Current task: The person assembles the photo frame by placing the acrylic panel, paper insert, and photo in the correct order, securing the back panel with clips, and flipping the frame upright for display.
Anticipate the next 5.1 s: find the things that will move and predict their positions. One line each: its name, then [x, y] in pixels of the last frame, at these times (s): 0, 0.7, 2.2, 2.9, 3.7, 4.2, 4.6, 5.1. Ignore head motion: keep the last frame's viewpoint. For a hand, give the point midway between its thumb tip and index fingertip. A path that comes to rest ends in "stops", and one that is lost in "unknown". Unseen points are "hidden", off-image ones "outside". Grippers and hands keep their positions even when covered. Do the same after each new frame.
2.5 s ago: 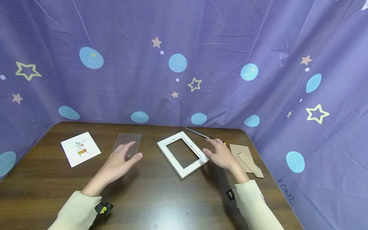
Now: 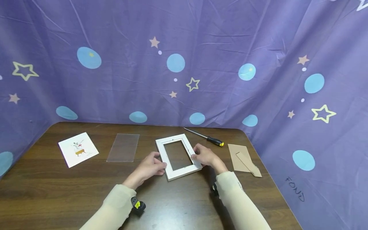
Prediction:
white photo frame: [178, 156] [174, 158] [167, 161] stops
left hand: [159, 160] [154, 161] [146, 163] [145, 163] [125, 147] [112, 146] [113, 147] [110, 148]
right hand: [188, 155] [185, 160] [178, 164] stops

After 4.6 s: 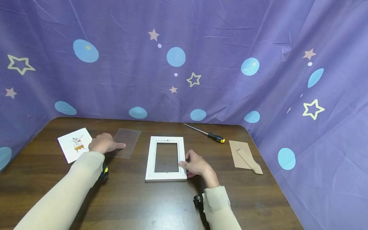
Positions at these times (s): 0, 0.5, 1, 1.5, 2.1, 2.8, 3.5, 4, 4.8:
clear acrylic panel: [124, 143] [123, 144] [123, 143] [123, 143] [126, 139] [140, 132] [160, 147] [167, 152] [168, 154]
left hand: [112, 144] [110, 145] [108, 146] [107, 145] [113, 137] [126, 131] [146, 147] [151, 151] [154, 153]

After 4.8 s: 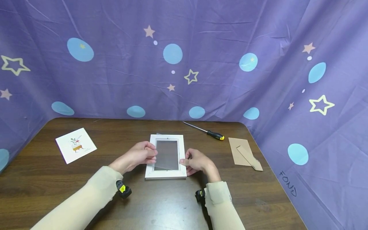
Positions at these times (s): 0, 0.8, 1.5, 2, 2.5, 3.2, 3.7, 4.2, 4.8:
left hand: [153, 152] [152, 153] [152, 149] [153, 150] [153, 152] [154, 153] [149, 146] [103, 133] [82, 135]

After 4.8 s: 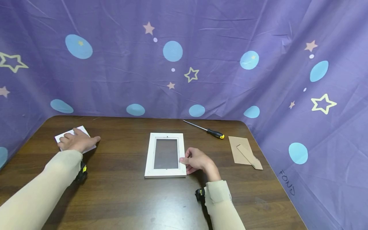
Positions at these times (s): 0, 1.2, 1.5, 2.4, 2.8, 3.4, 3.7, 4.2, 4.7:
white illustrated photo card: [75, 141] [86, 142] [87, 142] [90, 141] [103, 137] [116, 136] [130, 133] [146, 134] [158, 145]
left hand: [82, 133] [89, 139] [91, 141] [99, 143] [104, 137] [114, 127] [120, 123] [134, 129] [144, 139]

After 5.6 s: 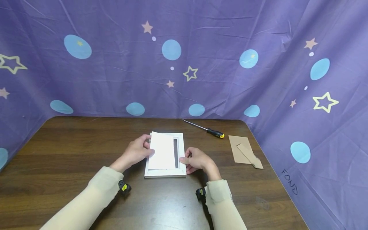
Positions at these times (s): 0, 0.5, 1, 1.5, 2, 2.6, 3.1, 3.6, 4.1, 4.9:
left hand: [148, 144] [149, 143] [150, 143] [152, 144] [153, 147] [151, 147] [145, 149] [145, 154] stops

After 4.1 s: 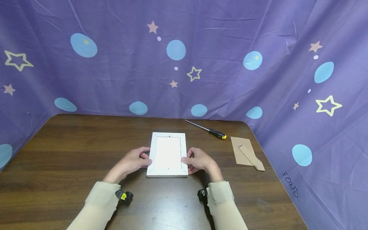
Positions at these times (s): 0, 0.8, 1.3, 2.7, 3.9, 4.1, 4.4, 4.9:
brown back panel with stand: [245, 152] [245, 152] [245, 152] [245, 153] [226, 131] [211, 132] [196, 133] [180, 142]
right hand: [180, 159] [180, 159] [215, 144] [241, 153] [230, 124] [216, 125] [201, 126] [185, 134]

